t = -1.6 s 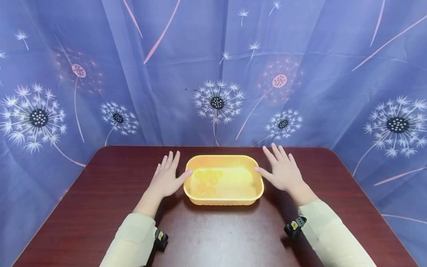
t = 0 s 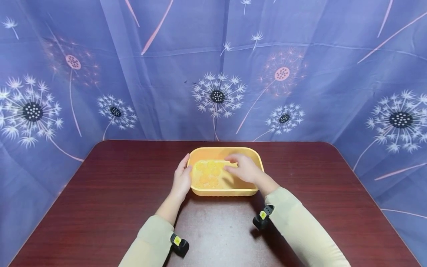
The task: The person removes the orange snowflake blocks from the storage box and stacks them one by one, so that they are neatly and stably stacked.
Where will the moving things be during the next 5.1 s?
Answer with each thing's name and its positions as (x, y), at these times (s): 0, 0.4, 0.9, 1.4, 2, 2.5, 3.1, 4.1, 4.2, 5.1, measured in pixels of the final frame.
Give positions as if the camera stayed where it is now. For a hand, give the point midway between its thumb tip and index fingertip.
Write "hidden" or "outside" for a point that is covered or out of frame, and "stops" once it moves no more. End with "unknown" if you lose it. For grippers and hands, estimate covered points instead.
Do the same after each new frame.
orange snowflake block: hidden hidden hidden hidden (220, 173) (219, 173) (220, 170) (225, 160) (225, 160) (237, 155)
right hand: (226, 163) (221, 167) (220, 173) (219, 174) (221, 175) (221, 175) (221, 171) (229, 161) (229, 160) (242, 156)

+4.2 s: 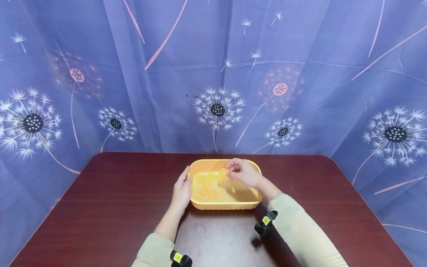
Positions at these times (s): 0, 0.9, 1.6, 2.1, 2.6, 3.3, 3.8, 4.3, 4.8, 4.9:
orange snowflake block: (225, 171) (238, 167) (253, 165) (262, 169) (271, 171) (277, 173) (276, 177) (276, 179) stops
right hand: (230, 171) (243, 167) (258, 166) (267, 171) (276, 172) (281, 175) (281, 178) stops

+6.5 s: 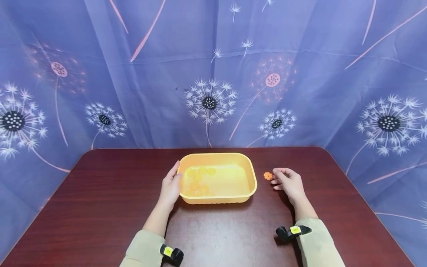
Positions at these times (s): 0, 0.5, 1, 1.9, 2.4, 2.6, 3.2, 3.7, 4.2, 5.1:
right hand: (276, 170) (275, 167) (270, 167) (254, 153) (232, 159) (225, 161) (209, 169) (206, 177) (206, 184) (206, 188)

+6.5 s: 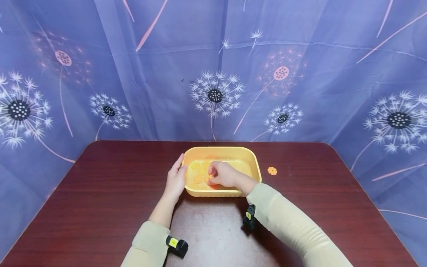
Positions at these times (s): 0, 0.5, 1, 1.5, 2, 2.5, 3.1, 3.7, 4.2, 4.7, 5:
orange snowflake block: (210, 178) (211, 176) (212, 173) (213, 169) (218, 165) (222, 163) (230, 161) (240, 157) (249, 156) (256, 156) (261, 158)
right hand: (211, 180) (213, 177) (214, 174) (216, 168) (220, 165) (227, 162) (235, 160) (245, 156) (254, 155) (261, 156) (266, 157)

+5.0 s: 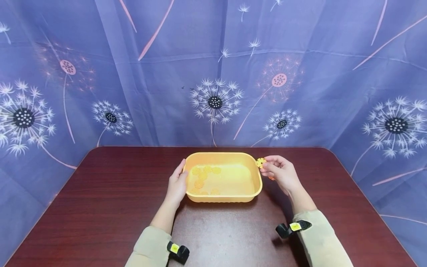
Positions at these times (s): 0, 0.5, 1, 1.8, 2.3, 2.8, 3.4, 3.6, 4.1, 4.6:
orange snowflake block: (261, 162) (267, 164) (272, 165) (274, 170) (273, 173) stops
right hand: (265, 162) (272, 164) (277, 165) (280, 170) (279, 172) (279, 173) (279, 174) (280, 174) (282, 173) (281, 169)

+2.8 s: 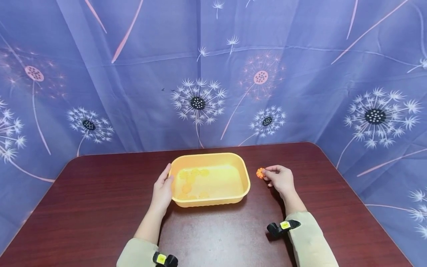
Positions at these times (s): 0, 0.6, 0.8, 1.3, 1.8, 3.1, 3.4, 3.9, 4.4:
right hand: (266, 170) (267, 172) (268, 172) (269, 171) (269, 167) (252, 155) (244, 154) (229, 159) (216, 165)

